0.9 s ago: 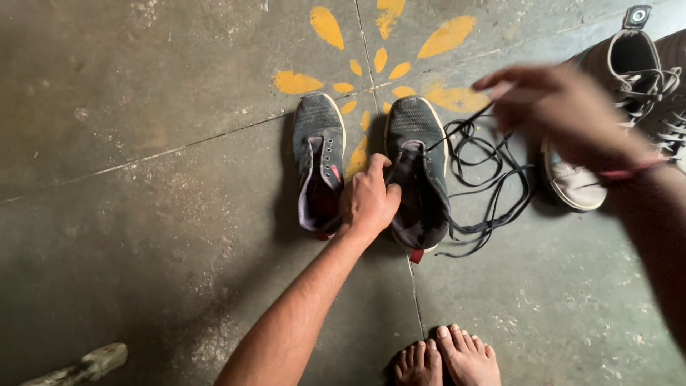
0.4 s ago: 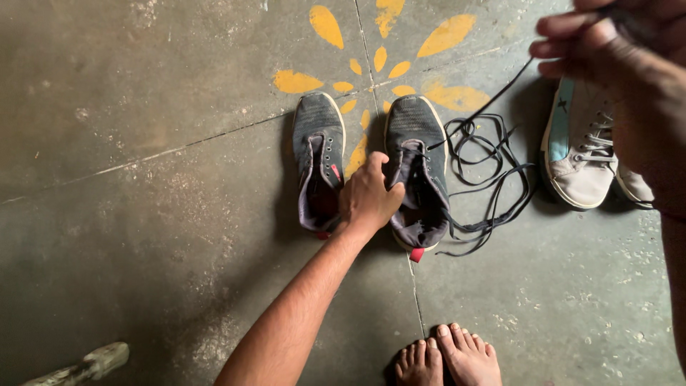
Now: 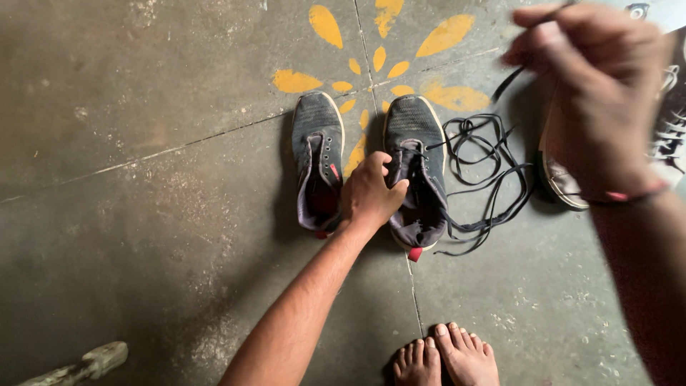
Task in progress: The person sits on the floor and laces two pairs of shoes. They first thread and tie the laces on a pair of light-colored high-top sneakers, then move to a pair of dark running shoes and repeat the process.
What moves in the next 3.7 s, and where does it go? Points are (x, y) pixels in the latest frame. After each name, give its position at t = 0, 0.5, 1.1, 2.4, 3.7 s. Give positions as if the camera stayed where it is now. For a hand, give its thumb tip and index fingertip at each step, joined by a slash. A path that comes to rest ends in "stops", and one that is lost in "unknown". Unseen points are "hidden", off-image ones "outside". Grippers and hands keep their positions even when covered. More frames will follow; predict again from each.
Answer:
black shoelace: (493, 102) (412, 157) (402, 159) (408, 153) (410, 173)
left hand: (402, 182)/(384, 159) (382, 175)/(387, 156) (384, 177)/(391, 154) (357, 146)/(359, 147) (394, 212)/(398, 191)
right hand: (437, 262)/(439, 241) (412, 159)/(414, 150) (404, 167)/(403, 163) (442, 193)/(457, 138) (444, 182)/(450, 149)

